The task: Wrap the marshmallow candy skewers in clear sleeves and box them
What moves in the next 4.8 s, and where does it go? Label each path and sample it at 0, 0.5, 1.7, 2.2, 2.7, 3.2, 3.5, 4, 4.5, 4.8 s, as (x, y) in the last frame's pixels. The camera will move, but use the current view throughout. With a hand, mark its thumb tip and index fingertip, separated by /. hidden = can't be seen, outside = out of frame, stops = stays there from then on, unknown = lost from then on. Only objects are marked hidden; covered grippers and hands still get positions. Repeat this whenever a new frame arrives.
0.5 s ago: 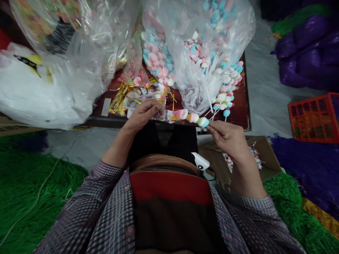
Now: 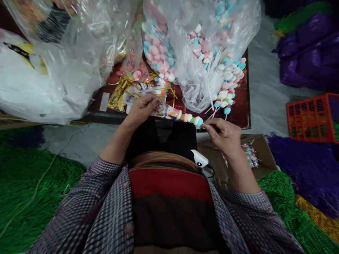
pink-tipped marshmallow skewer: (187, 117) (188, 118) (177, 101) (168, 104) (166, 106) (169, 110) (168, 104) (166, 106) (169, 103) (165, 101)
clear printed candy sleeve: (165, 110) (167, 111) (161, 84) (147, 80) (152, 90) (155, 92) (149, 85) (148, 82) (155, 89) (156, 88)
left hand: (161, 99)/(160, 106) (166, 106)/(163, 108) (178, 98)/(179, 97) (148, 79)/(163, 69) (162, 74)/(165, 93) (171, 82)/(171, 95) (150, 70)/(161, 76) (155, 75)/(166, 85) (169, 85)/(173, 96) (168, 82)/(171, 94)
right hand: (202, 125)/(202, 126) (201, 125)/(197, 125) (186, 117)/(182, 117) (181, 120)/(179, 119) (178, 120)/(172, 126) (178, 122)/(173, 123) (180, 120)/(176, 118) (178, 121)/(177, 123) (182, 120)/(178, 122) (177, 121)/(173, 121)

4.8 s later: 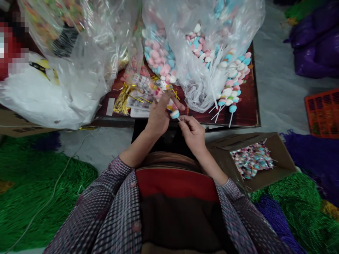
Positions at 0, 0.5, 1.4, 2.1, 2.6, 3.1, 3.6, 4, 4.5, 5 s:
pink-tipped marshmallow skewer: (167, 102) (161, 102) (158, 99) (157, 99) (169, 90) (165, 93) (170, 93) (167, 96) (189, 115) (187, 108)
clear printed candy sleeve: (157, 90) (154, 90) (154, 93) (156, 97) (169, 90) (165, 93) (170, 93) (167, 94) (190, 113) (188, 108)
left hand: (168, 84)/(173, 96) (171, 91)/(169, 106) (170, 93)/(168, 102) (171, 93)/(171, 98) (175, 103)/(181, 105) (179, 115)/(173, 122) (171, 100)/(175, 100) (183, 109)/(183, 115) (192, 130)/(182, 141) (183, 121)/(181, 129)
right hand: (179, 121)/(176, 122) (176, 126)/(171, 126) (172, 127)/(169, 126) (171, 125)/(168, 130) (175, 122)/(172, 127) (178, 121)/(177, 110) (176, 122)/(171, 114) (173, 123)/(168, 124) (187, 112)/(177, 109) (179, 113)/(181, 106)

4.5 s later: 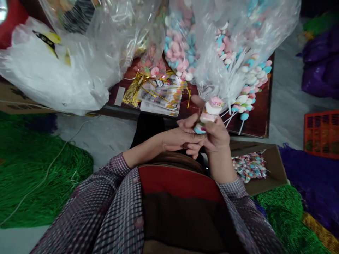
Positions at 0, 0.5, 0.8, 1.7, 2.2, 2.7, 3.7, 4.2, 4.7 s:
pink-tipped marshmallow skewer: (208, 117) (204, 110) (170, 87) (138, 75) (162, 79) (168, 80) (179, 80) (178, 87) (171, 131)
clear printed candy sleeve: (209, 115) (205, 109) (170, 85) (138, 74) (162, 78) (168, 79) (179, 78) (178, 87) (172, 133)
gold twist tie: hidden hidden hidden (159, 89) (159, 97) (162, 98) (173, 98) (179, 101) (173, 107)
left hand: (210, 134)/(194, 143) (196, 122)/(191, 129) (167, 98)/(164, 109) (143, 85)/(146, 94) (160, 92)/(156, 102) unknown
right hand: (209, 114)/(193, 108) (197, 114)/(198, 106) (175, 93)/(172, 94) (165, 93)/(165, 97) (160, 98)/(162, 101) (164, 99)/(164, 103) (174, 97)/(174, 105) (176, 101)/(175, 105) (176, 106)/(173, 110)

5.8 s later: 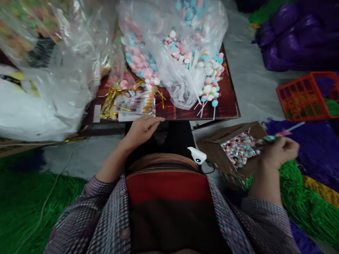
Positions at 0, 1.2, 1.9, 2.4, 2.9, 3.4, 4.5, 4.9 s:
clear printed candy sleeve: hidden (140, 91) (157, 92) (166, 104) (168, 113) (169, 111) (158, 103) (156, 107)
blue, white and pink marshmallow skewer: (216, 92) (216, 92) (216, 92) (216, 92) (216, 92) (216, 92) (215, 96) (194, 105)
left hand: (158, 122)/(164, 121) (139, 88)/(139, 88) (156, 93)/(154, 92) (160, 100)/(157, 102) (159, 104)/(156, 117) (161, 103)/(156, 110) (150, 98)/(152, 106) (150, 99)/(150, 107)
right hand: (277, 131)/(284, 142) (202, 125)/(196, 127) (163, 90)/(164, 95) (176, 104)/(179, 110) (182, 106)/(183, 116) (201, 105)/(198, 117) (235, 112)/(229, 112) (224, 117)/(220, 115)

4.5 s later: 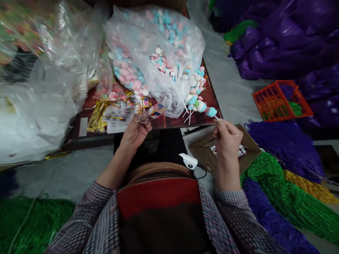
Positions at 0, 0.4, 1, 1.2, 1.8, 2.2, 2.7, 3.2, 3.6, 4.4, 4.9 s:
clear printed candy sleeve: (148, 114) (146, 118) (159, 125) (159, 131) (146, 120) (150, 108) (149, 111) (149, 111) (148, 107) (159, 117) (164, 122)
blue, white and pink marshmallow skewer: (200, 106) (181, 116) (174, 125) (162, 131) (147, 122) (151, 112) (149, 111) (149, 111) (149, 108) (159, 119) (163, 124)
left hand: (139, 110)/(142, 117) (140, 111)/(140, 118) (149, 118)/(147, 123) (142, 108)/(148, 116) (140, 106)/(150, 113) (157, 119)/(162, 120) (162, 128)/(158, 134) (149, 119)/(159, 118) (162, 120)/(165, 127) (161, 138)/(157, 135) (162, 136)/(165, 139)
right hand: (217, 120)/(213, 120) (208, 126)/(205, 123) (198, 129)/(196, 129) (186, 133)/(184, 132) (163, 138)/(159, 143) (162, 134)/(160, 140) (164, 133)/(161, 125) (163, 136)/(156, 126) (159, 136)/(151, 132) (156, 131)/(156, 110) (165, 117)/(165, 100)

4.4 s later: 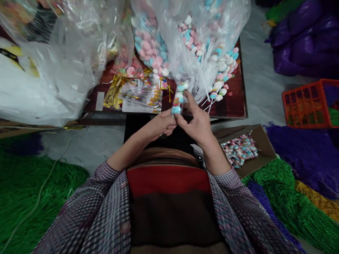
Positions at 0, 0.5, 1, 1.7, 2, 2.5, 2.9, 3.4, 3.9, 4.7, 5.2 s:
clear printed candy sleeve: (179, 99) (183, 106) (183, 108) (181, 110) (178, 108) (179, 109) (183, 105) (183, 99) (147, 82) (91, 75) (114, 76)
blue, white and pink marshmallow skewer: (179, 101) (182, 108) (183, 109) (181, 110) (177, 110) (179, 109) (183, 106) (182, 101) (146, 84) (92, 77) (114, 78)
left hand: (177, 123)/(174, 118) (178, 121)/(181, 124) (179, 119)/(174, 127) (175, 128)/(169, 130) (180, 125)/(177, 118) (184, 125)/(179, 126) (180, 125)/(171, 134) (178, 116)/(172, 123) (146, 99)/(145, 106) (107, 92)/(111, 99) (123, 91)/(124, 101)
right hand: (173, 114)/(177, 91) (186, 100)/(189, 81) (188, 98)/(184, 87) (187, 100)/(186, 88) (182, 101)/(180, 89) (183, 107)/(177, 88) (190, 102)/(180, 85) (179, 103)/(176, 93) (156, 86)/(151, 89) (136, 92)/(137, 97) (134, 94)/(135, 100)

